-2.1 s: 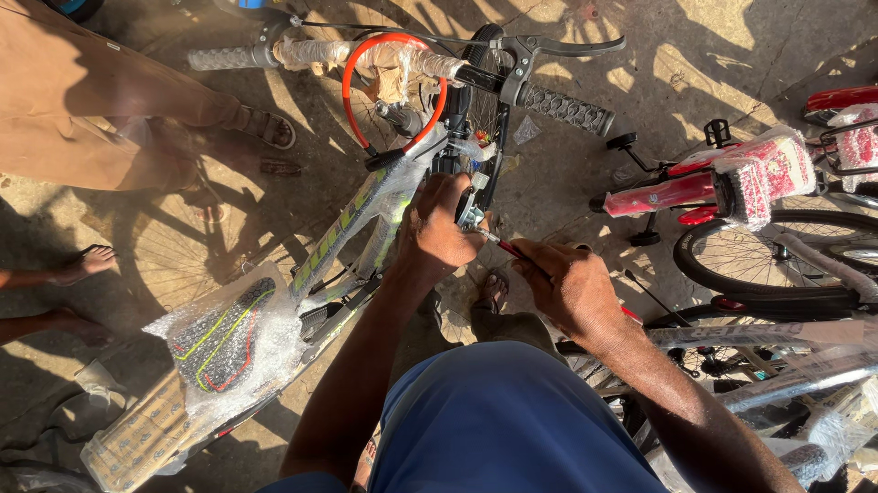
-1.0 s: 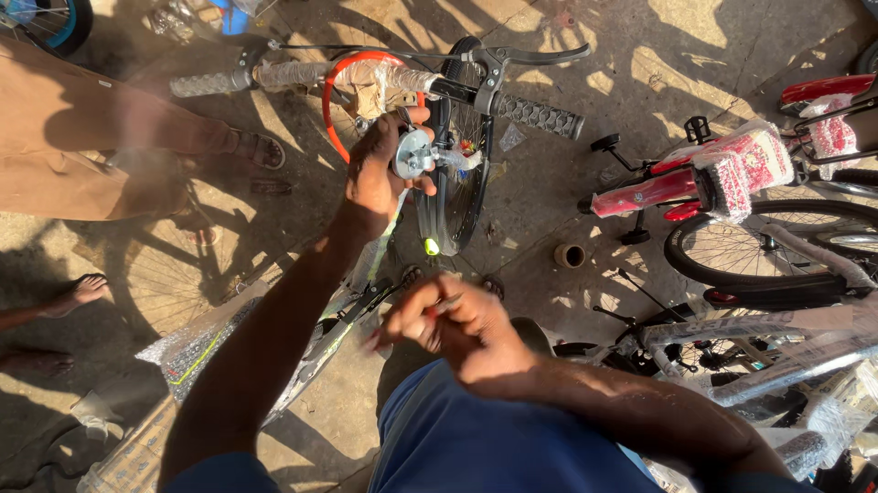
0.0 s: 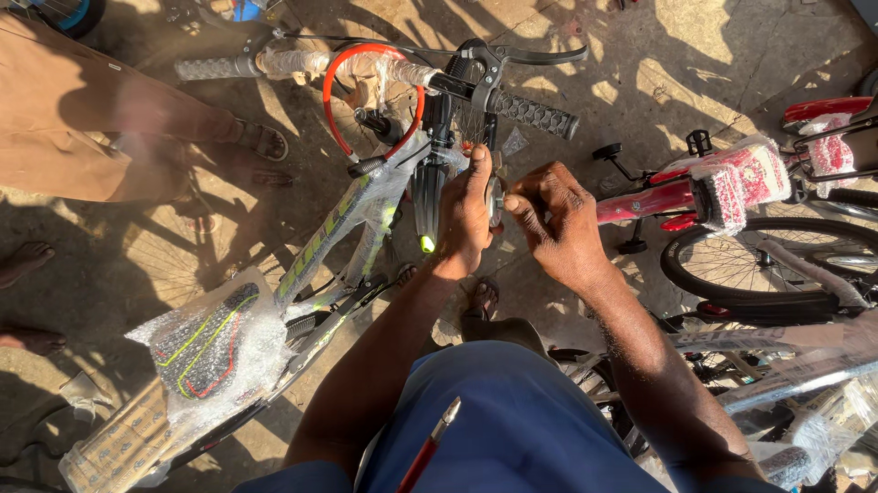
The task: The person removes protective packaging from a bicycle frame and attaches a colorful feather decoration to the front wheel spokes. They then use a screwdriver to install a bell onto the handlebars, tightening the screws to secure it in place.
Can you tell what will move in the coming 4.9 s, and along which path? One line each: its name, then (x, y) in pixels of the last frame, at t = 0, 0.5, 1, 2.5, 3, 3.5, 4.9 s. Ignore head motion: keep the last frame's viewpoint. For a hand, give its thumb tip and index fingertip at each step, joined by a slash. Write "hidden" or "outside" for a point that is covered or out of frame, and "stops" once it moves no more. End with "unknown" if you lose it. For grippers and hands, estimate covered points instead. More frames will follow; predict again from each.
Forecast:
black and silver bicycle bell: (494, 200) (504, 193) (498, 192) (519, 203) stops
left hand: (477, 148)/(491, 194) (484, 139)/(507, 176) (483, 137)/(506, 177) (513, 148)/(514, 197) (509, 149)/(515, 201) (509, 151)/(520, 198) (502, 153)/(516, 184)
right hand: (512, 203)/(518, 194) (520, 197)/(528, 188) (520, 191)/(526, 179) (541, 206)/(543, 197) (542, 212)/(544, 203) (545, 213)/(548, 202) (533, 206)/(542, 198)

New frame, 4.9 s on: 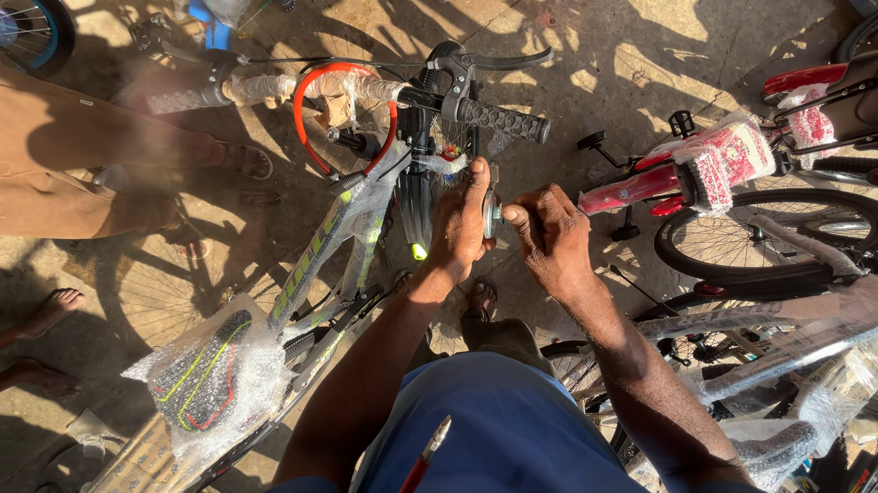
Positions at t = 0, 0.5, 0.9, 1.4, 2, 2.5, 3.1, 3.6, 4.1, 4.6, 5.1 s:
black and silver bicycle bell: (490, 214) (483, 202) (472, 197) (431, 189) (386, 155) (375, 109) (406, 82) (423, 71) (414, 66) (435, 66) (429, 97)
grey and green bicycle in bubble wrap: (321, 244) (321, 244) (321, 244) (321, 244) (321, 244) (321, 244) (321, 244) (315, 235) (359, 246) (373, 205) (352, 208)
small silver screw: hidden (497, 197) (476, 194) (449, 189) (411, 167) hidden hidden hidden hidden hidden hidden
left hand: (473, 164)/(493, 192) (464, 164)/(478, 190) (454, 182)/(463, 168) (420, 189)/(427, 159) (362, 161)/(375, 122) (358, 117)/(359, 79) (393, 85)/(398, 48) (422, 82)/(421, 48) (402, 40)/(409, 44) (427, 29)/(425, 50) (444, 73)/(444, 66)
right hand: (510, 215)/(517, 206) (516, 206)/(513, 197) (486, 192)/(479, 204) (456, 200)/(452, 178) (419, 163)/(421, 142) (413, 124)/(418, 96) (444, 86)/(440, 66) (467, 67)/(472, 50) (521, 143)/(521, 137) (445, 112)/(442, 99) (429, 125)/(421, 135)

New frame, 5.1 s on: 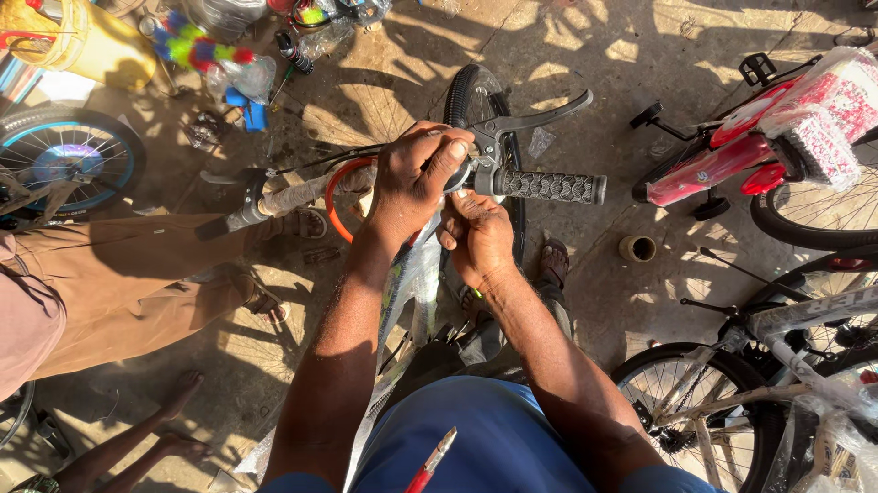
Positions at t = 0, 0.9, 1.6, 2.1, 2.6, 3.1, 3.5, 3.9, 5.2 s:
grey and green bicycle in bubble wrap: (401, 285) (390, 303) stops
small silver screw: hidden (479, 257) (453, 196) (449, 198) (451, 194) (447, 192) (448, 192) (449, 192) hidden
left hand: (464, 147)/(463, 134) (457, 152)/(459, 152) stops
right hand: (460, 190)/(455, 204) (482, 250)/(471, 238) (465, 202)/(460, 195) (461, 206)/(456, 197) (460, 200)/(449, 192) (460, 190)/(446, 194) (462, 194)/(441, 194) (461, 196)/(443, 198) (460, 193)/(447, 200)

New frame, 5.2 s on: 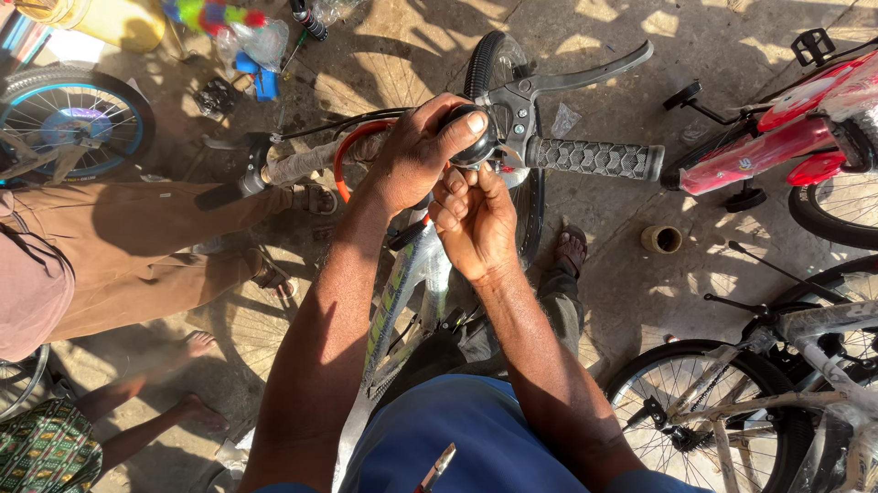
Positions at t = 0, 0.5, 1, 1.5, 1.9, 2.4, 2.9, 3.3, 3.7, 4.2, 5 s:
red-handled screwdriver: (431, 477) (431, 477) (431, 477) (431, 477) (431, 477) (431, 477) (431, 477) (431, 477) (431, 477) (431, 477) (789, 290)
grey and green bicycle in bubble wrap: (401, 282) (401, 282) (401, 282) (401, 282) (401, 282) (401, 282) (397, 285) (414, 276) (417, 273) (422, 277) (397, 293)
left hand: (479, 119)/(479, 119) (470, 117)/(475, 119) (467, 116)/(472, 117) (468, 125)/(469, 120) (463, 118)/(468, 118) (464, 121)/(469, 121) (464, 126)/(468, 113) (454, 134)/(455, 105) (451, 129)/(454, 100) (451, 129)/(453, 100) (463, 155)/(442, 130)
right hand: (486, 165)/(470, 173) (489, 165)/(467, 176) (481, 167)/(467, 163) (484, 164)/(473, 167) (481, 163)/(463, 172) (489, 162)/(472, 175) (507, 132)/(478, 130) (494, 116)/(468, 132) (479, 130)/(477, 139) (479, 175)/(471, 186) (833, 208)/(783, 252)

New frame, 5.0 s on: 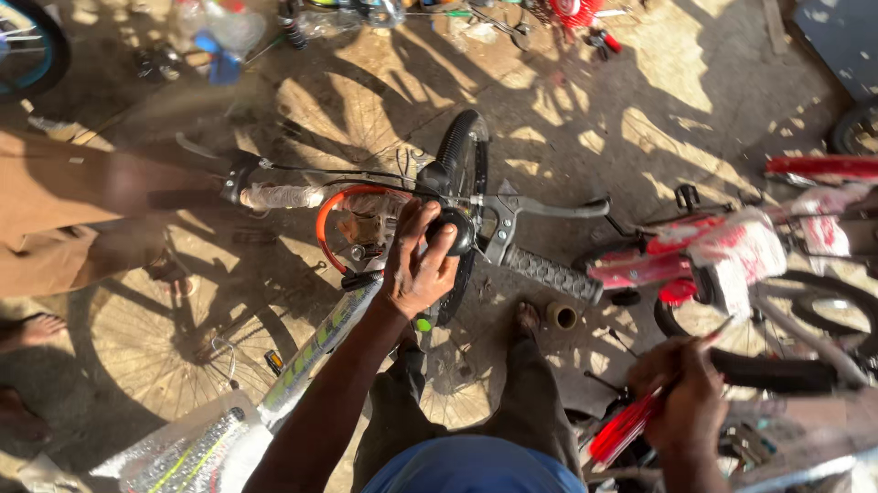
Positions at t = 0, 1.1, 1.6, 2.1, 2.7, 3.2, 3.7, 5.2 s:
red-handled screwdriver: (656, 397) (460, 270) (465, 268) (462, 275) (461, 262) (463, 273) (461, 262) (462, 270)
left hand: (450, 241)/(449, 226) (462, 230)/(451, 233) (460, 221)/(453, 224) (468, 221)/(459, 221) (456, 220)/(449, 221) (461, 220)/(448, 223) (449, 223)/(440, 225) (461, 220)/(442, 224)
right hand: (698, 354)/(664, 377) (492, 270)/(488, 245) (487, 270)/(493, 245) (493, 261)/(474, 258) (494, 257)/(479, 252) (491, 253)/(474, 258) (489, 261)/(485, 239) (495, 251)/(472, 249)

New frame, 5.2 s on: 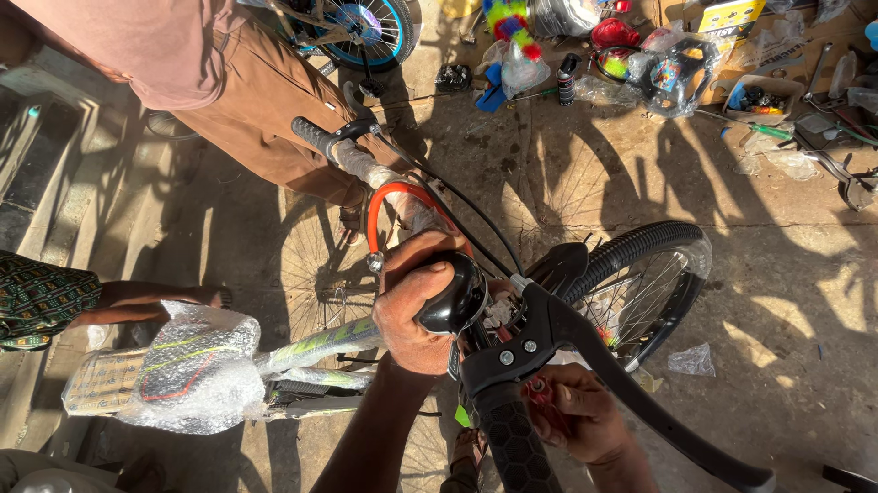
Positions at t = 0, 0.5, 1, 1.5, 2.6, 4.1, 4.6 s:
black and silver bicycle bell: (451, 292) (451, 296) (448, 291) (440, 300) (440, 295) (420, 279) (420, 279)
red-handled screwdriver: (538, 389) (559, 374) (540, 382) (553, 377) (552, 358) outside outside
left hand: (494, 293)/(447, 272) (492, 291)/(451, 272) (481, 287)/(439, 270) (420, 296)/(407, 262) (494, 286)/(422, 272) outside (610, 471)/(641, 450)
right hand: (558, 388)/(533, 362) (567, 393)/(563, 363) (537, 410)/(556, 376) (555, 403)/(569, 368) (564, 348)/(559, 332) outside outside

